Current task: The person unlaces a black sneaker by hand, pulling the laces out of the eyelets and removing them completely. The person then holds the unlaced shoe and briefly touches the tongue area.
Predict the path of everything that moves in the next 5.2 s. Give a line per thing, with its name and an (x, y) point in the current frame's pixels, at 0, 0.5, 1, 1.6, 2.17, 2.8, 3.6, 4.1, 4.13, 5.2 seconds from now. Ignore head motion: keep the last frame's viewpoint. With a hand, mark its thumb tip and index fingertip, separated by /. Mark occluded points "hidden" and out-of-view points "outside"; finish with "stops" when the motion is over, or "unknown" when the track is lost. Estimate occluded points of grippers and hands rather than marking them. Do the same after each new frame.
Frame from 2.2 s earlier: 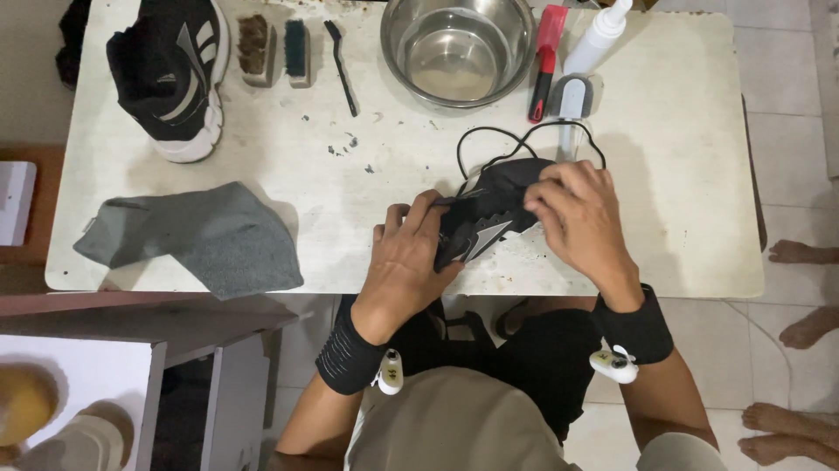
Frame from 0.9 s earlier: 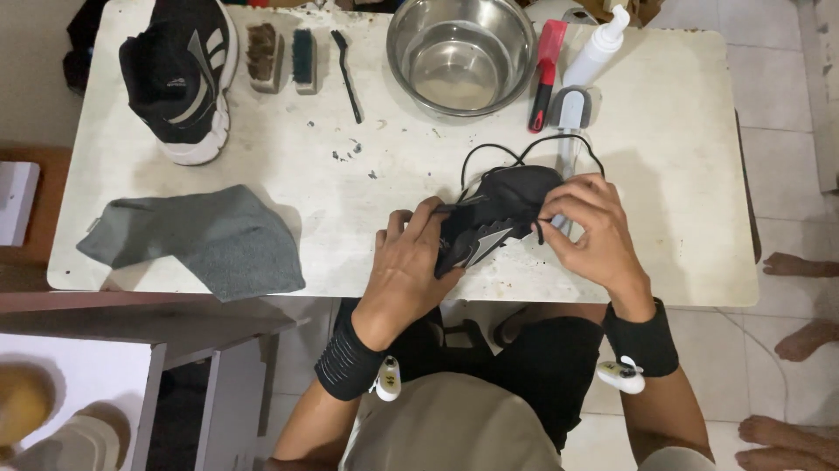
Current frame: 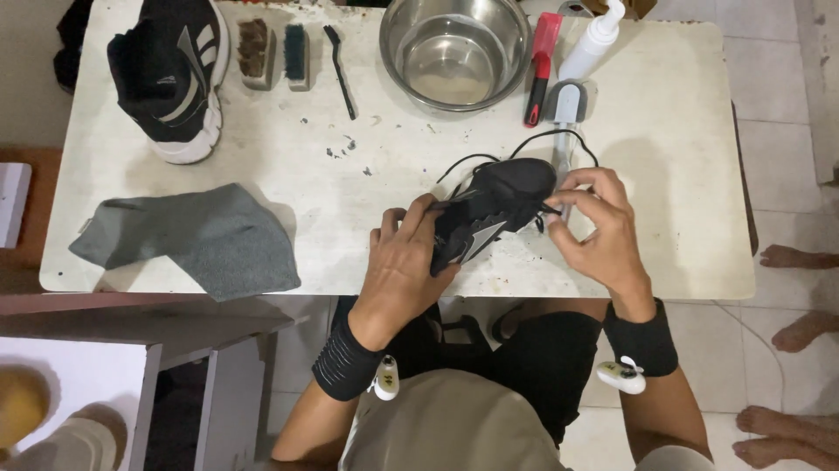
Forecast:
black shoelace: (540, 136) (550, 135) (546, 135) (548, 136) (586, 174) (545, 135) (579, 191) (562, 132) (561, 132) (572, 145)
right hand: (551, 213)/(549, 204) (570, 185)/(569, 191) (532, 203)/(529, 188) (556, 188)/(556, 196) (674, 158)/(669, 153) (526, 209)/(530, 213) (614, 173)/(631, 147) (502, 205)/(502, 193) (504, 206)/(503, 194) (487, 200)/(485, 185)

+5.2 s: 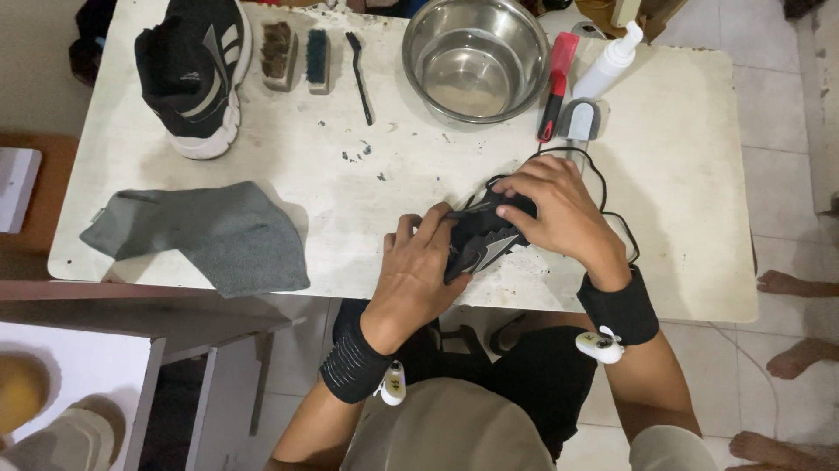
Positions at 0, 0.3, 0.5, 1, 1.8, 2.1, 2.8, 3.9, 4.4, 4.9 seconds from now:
black shoelace: (590, 162) (590, 174) (540, 151) (548, 140) (544, 149) (548, 149) (547, 149) (542, 150) (540, 154) (541, 161)
right hand: (502, 211)/(501, 197) (502, 203)/(505, 198) (523, 183)/(527, 180) (537, 211)/(530, 200) (532, 226)/(531, 221) (520, 205)/(515, 197) (519, 204)/(521, 206) (514, 200)/(510, 188) (544, 177)/(542, 178) (549, 166)/(547, 168)

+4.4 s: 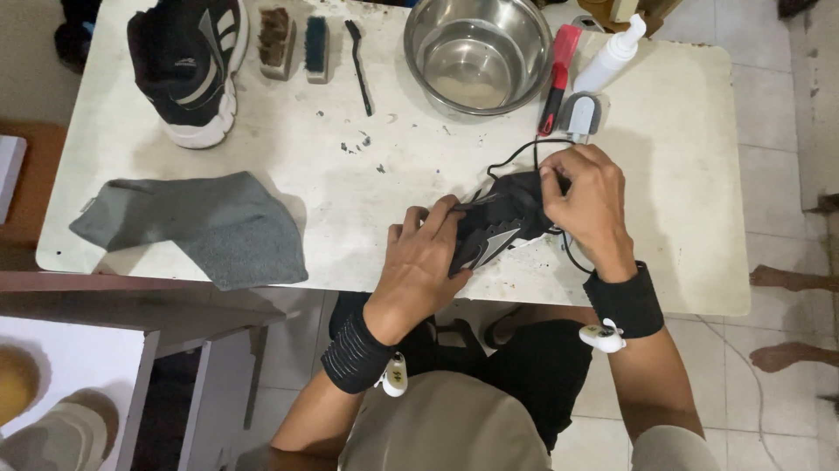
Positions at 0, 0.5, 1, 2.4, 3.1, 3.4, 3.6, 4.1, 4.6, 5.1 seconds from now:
black shoelace: (540, 147) (541, 153) (542, 248) (539, 152) (575, 154) (617, 154) (623, 148) (589, 156) (598, 148) (604, 183)
right hand: (544, 170)/(543, 170) (549, 159)/(547, 160) (514, 187)/(515, 187) (544, 170)/(550, 129) (620, 133)/(615, 136) (514, 191)/(511, 176) (524, 177)/(530, 181) (593, 163)/(591, 164) (535, 227)/(533, 223) (651, 197)/(645, 204)

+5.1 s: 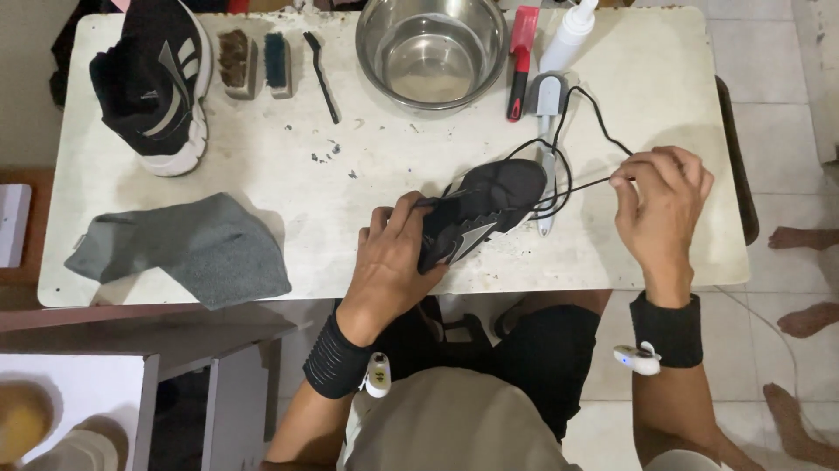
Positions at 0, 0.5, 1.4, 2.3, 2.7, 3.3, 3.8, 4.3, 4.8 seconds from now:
black sneaker with white sole: (473, 216) (472, 218) (475, 215) (472, 217) (472, 216) (473, 216) (471, 226) (457, 226) (441, 217)
black shoelace: (572, 164) (598, 136) (615, 147) (622, 166) (625, 170) (639, 170) (627, 156) (632, 177) (632, 177)
left hand: (438, 268)/(429, 211) (438, 274)/(427, 214) (438, 276)/(428, 214) (440, 268)/(430, 210) (441, 267)/(430, 210) (441, 265)/(431, 210) (431, 300)/(428, 226) (418, 287)/(397, 254) (398, 271)/(378, 248)
right hand: (619, 172)/(615, 180) (522, 214)/(525, 216) (532, 216)/(535, 218) (540, 208)/(541, 206) (656, 170)/(648, 180) (716, 170)/(710, 166) (630, 199)/(638, 178) (559, 230)/(555, 217) (544, 238)/(538, 227)

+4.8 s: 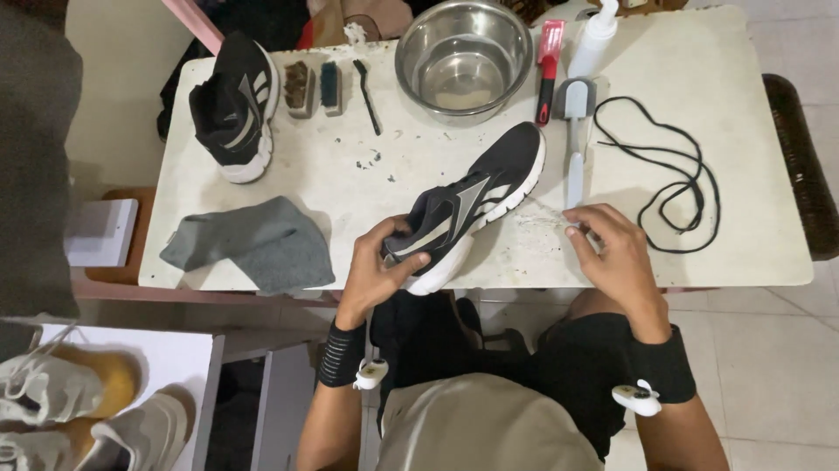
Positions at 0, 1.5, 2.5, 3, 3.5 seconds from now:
black sneaker with white sole: (467, 207) (463, 207) (472, 210) (474, 210) (484, 209)
left hand: (427, 256)/(409, 235) (449, 257)/(436, 260) (432, 228)/(446, 231) (440, 234)/(436, 201) (489, 224)/(499, 182)
right hand: (570, 229)/(563, 218) (495, 233)/(475, 213) (506, 237)/(481, 218) (505, 234)/(485, 221) (505, 243)/(495, 235)

